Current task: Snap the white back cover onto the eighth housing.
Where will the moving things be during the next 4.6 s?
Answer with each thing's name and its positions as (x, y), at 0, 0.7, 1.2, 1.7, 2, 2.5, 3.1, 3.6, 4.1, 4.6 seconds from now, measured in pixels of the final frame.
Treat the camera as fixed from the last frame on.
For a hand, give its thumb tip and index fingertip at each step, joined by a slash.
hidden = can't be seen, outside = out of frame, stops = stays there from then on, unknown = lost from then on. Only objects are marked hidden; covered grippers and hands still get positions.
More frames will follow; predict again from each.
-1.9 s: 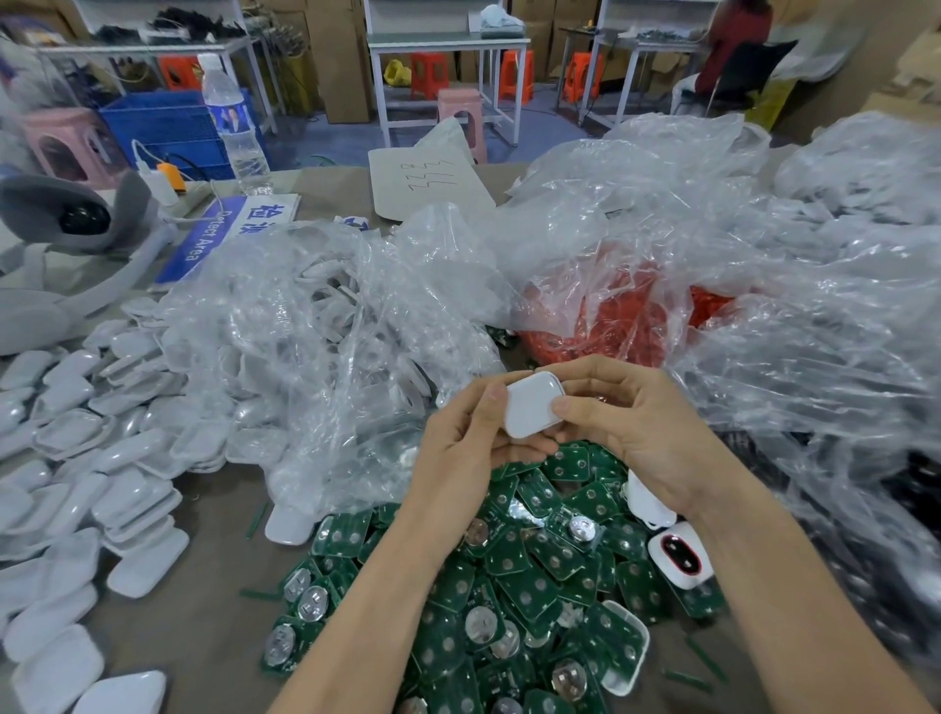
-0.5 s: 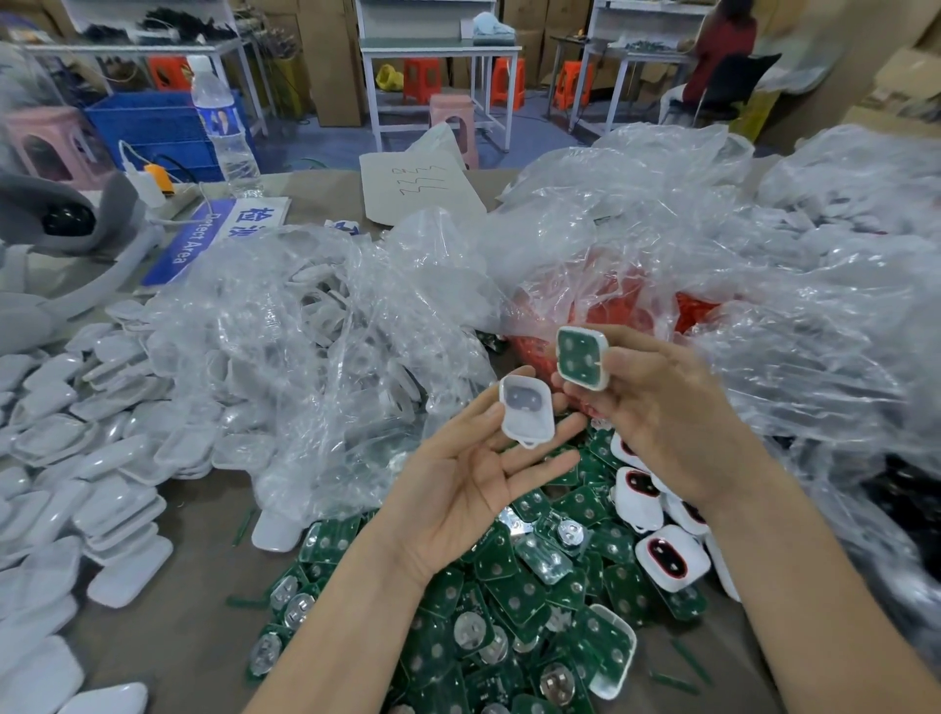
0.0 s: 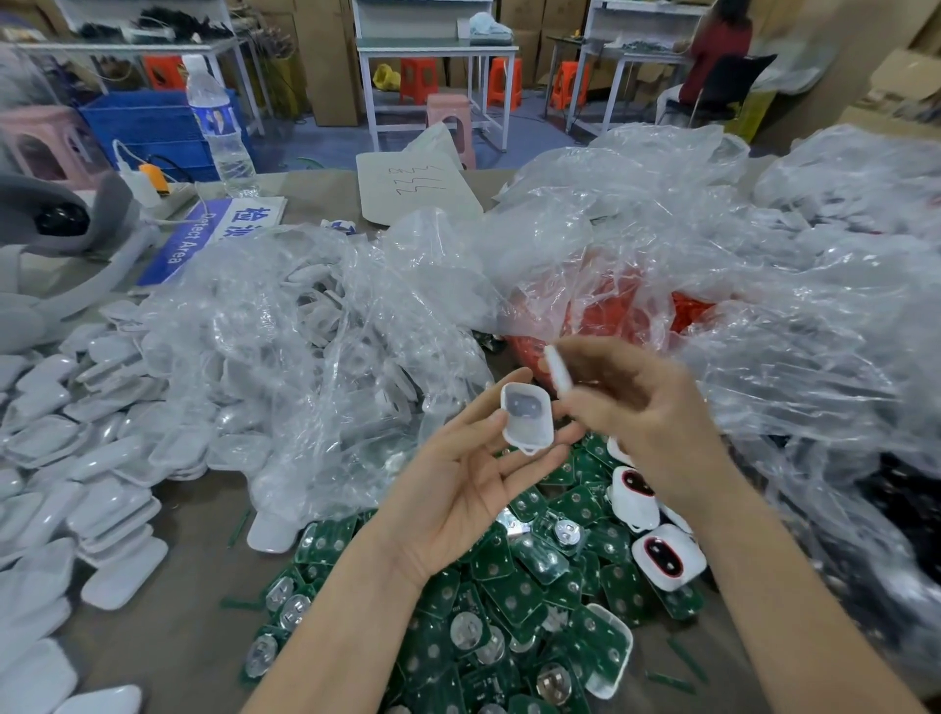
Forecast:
white back cover: (557, 371) (597, 345) (584, 372) (574, 418) (565, 431) (578, 443) (616, 414) (559, 406) stops
white front housing with red-black face: (526, 417) (510, 442) (516, 431) (539, 445) (528, 450) (484, 432) (498, 434) (508, 436) (509, 434) (498, 431)
green circuit board: (584, 352) (595, 345) (579, 372) (569, 420) (556, 432) (528, 448) (551, 403) (508, 425) (509, 428) (499, 425)
left hand: (523, 420)/(548, 378) (513, 413)/(536, 412) (522, 417)/(564, 385) (535, 441)/(579, 382) (539, 439)/(557, 414) (492, 432)/(529, 430) (486, 407)/(511, 394) (503, 460)/(533, 398) (508, 450)/(531, 394) (497, 425)/(518, 395)
right hand: (551, 398)/(541, 354) (608, 340)/(590, 304) (602, 358)/(557, 354) (576, 372)/(543, 407) (558, 379)/(522, 424) (550, 406)/(562, 420) (557, 390)/(551, 385) (510, 400)/(503, 398) (506, 409)/(505, 388) (536, 414)/(529, 396)

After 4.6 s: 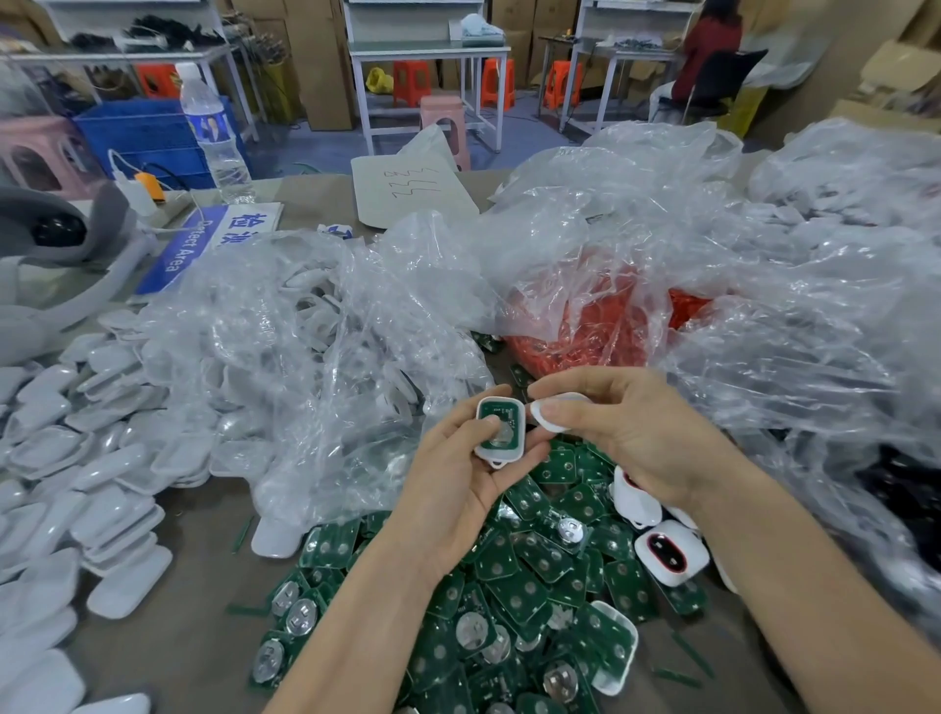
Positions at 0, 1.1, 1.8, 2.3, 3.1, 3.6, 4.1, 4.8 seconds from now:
white back cover: (557, 411) (512, 437) (575, 374) (520, 495) (561, 447) (546, 437) stops
white front housing with red-black face: (500, 431) (514, 447) (512, 447) (504, 526) (530, 473) (544, 445) (543, 434) (538, 437)
green circuit board: (500, 425) hidden (511, 443) hidden hidden hidden hidden hidden
left hand: (498, 425)/(519, 395) (461, 394)/(508, 401) (500, 427)/(522, 393) (490, 393)/(580, 441) (529, 458)/(566, 442) (533, 444)/(544, 428) (540, 443)/(537, 404) (539, 452)/(533, 413)
right hand: (537, 414)/(529, 396) (472, 435)/(503, 432) (542, 407)/(561, 373) (518, 538)/(489, 483) (537, 480)/(542, 431) (557, 442)/(553, 405) (561, 427)/(556, 406) (553, 434)/(550, 412)

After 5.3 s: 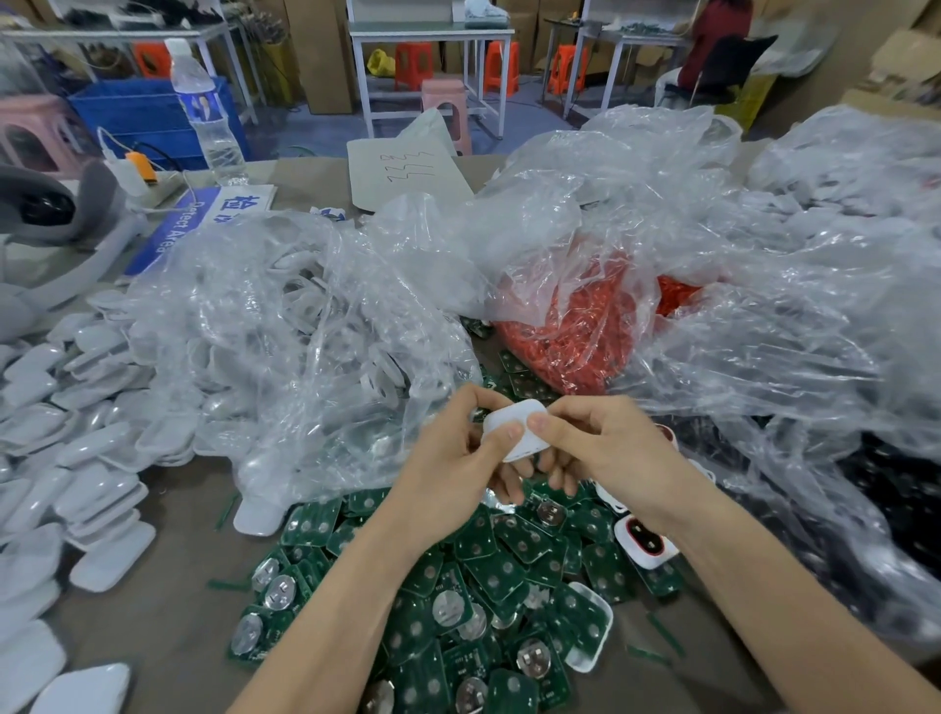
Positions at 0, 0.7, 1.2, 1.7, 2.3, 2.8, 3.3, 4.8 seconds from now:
white front housing with red-black face: hidden hidden hidden (550, 419) (617, 472) (661, 472) (635, 453) (514, 448)
left hand: (514, 422)/(515, 417) (509, 408)/(499, 427) (508, 407)/(506, 415) (532, 428)/(541, 404) (609, 484)/(592, 482) (659, 477)/(637, 476) (630, 466)/(618, 461) (512, 425)/(510, 435)
right hand: (527, 417)/(520, 437) (532, 404)/(521, 409) (524, 400)/(513, 397) (556, 419)/(548, 382) (621, 482)/(623, 455) (663, 475)/(662, 442) (636, 452)/(634, 421) (518, 444)/(502, 432)

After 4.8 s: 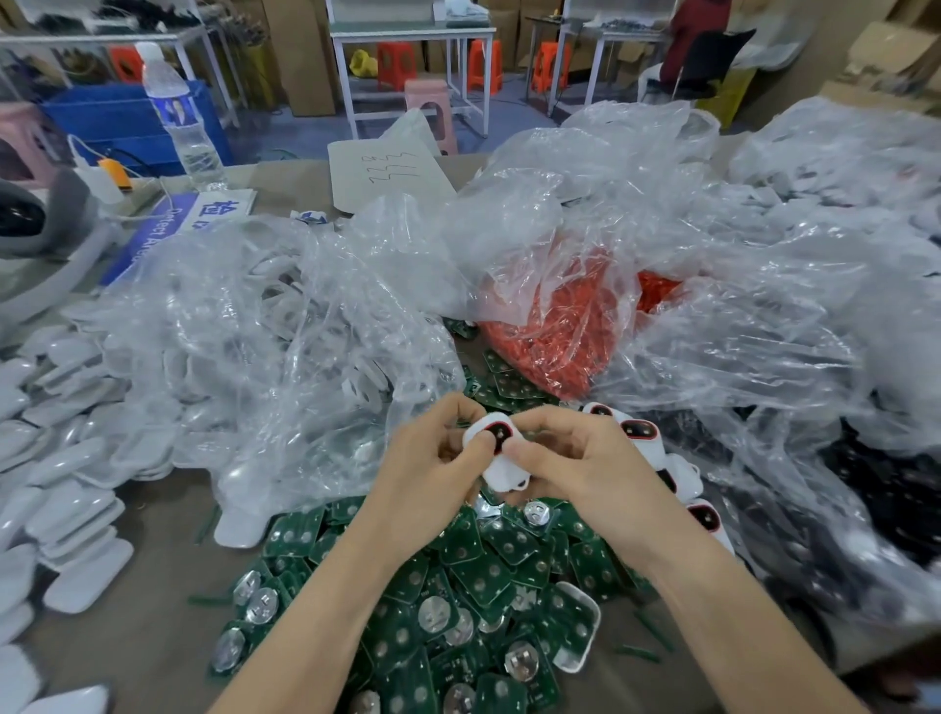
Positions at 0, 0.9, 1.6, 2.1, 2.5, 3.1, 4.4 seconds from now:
white back cover: hidden (500, 449) (483, 441) (487, 457) (480, 455) (467, 402) (471, 432)
left hand: (495, 428)/(493, 438) (494, 442)/(512, 436) (463, 405)/(497, 431) (469, 412)/(506, 407) (464, 400)/(506, 374) (458, 403)/(472, 454) (457, 389)/(497, 441)
right hand: (501, 447)/(484, 435) (516, 451)/(521, 446) (481, 429)/(506, 471) (478, 416)/(483, 461) (467, 408)/(509, 463) (466, 412)/(504, 461) (459, 413)/(485, 471)

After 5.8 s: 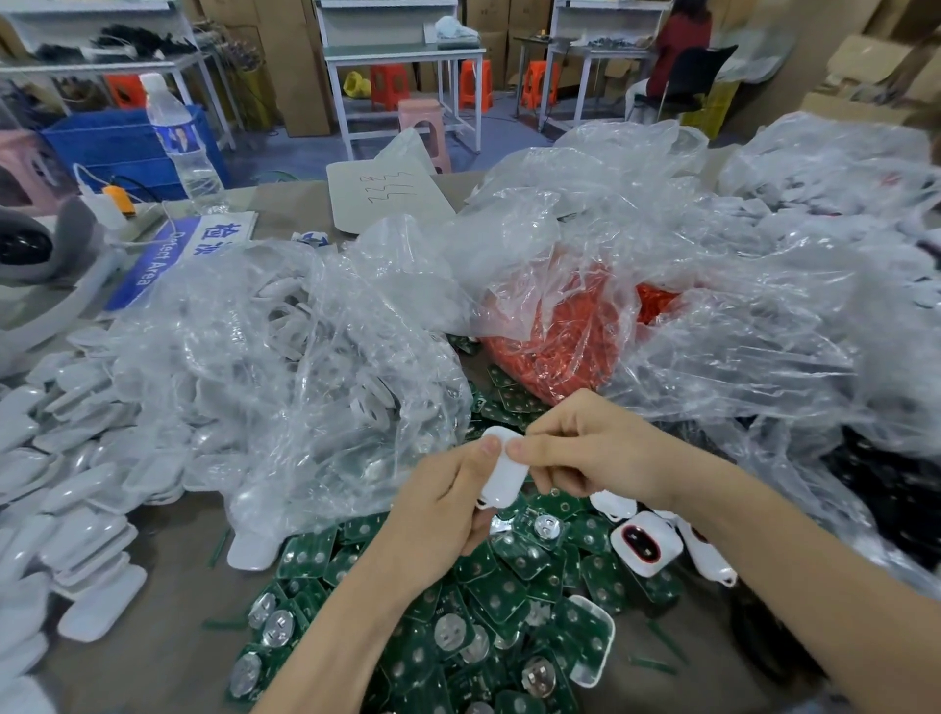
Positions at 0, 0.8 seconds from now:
white back cover: (501, 467) (448, 421)
left hand: (497, 438)/(511, 495) (428, 397)/(472, 452)
right hand: (502, 443)/(545, 492) (448, 429)/(467, 469)

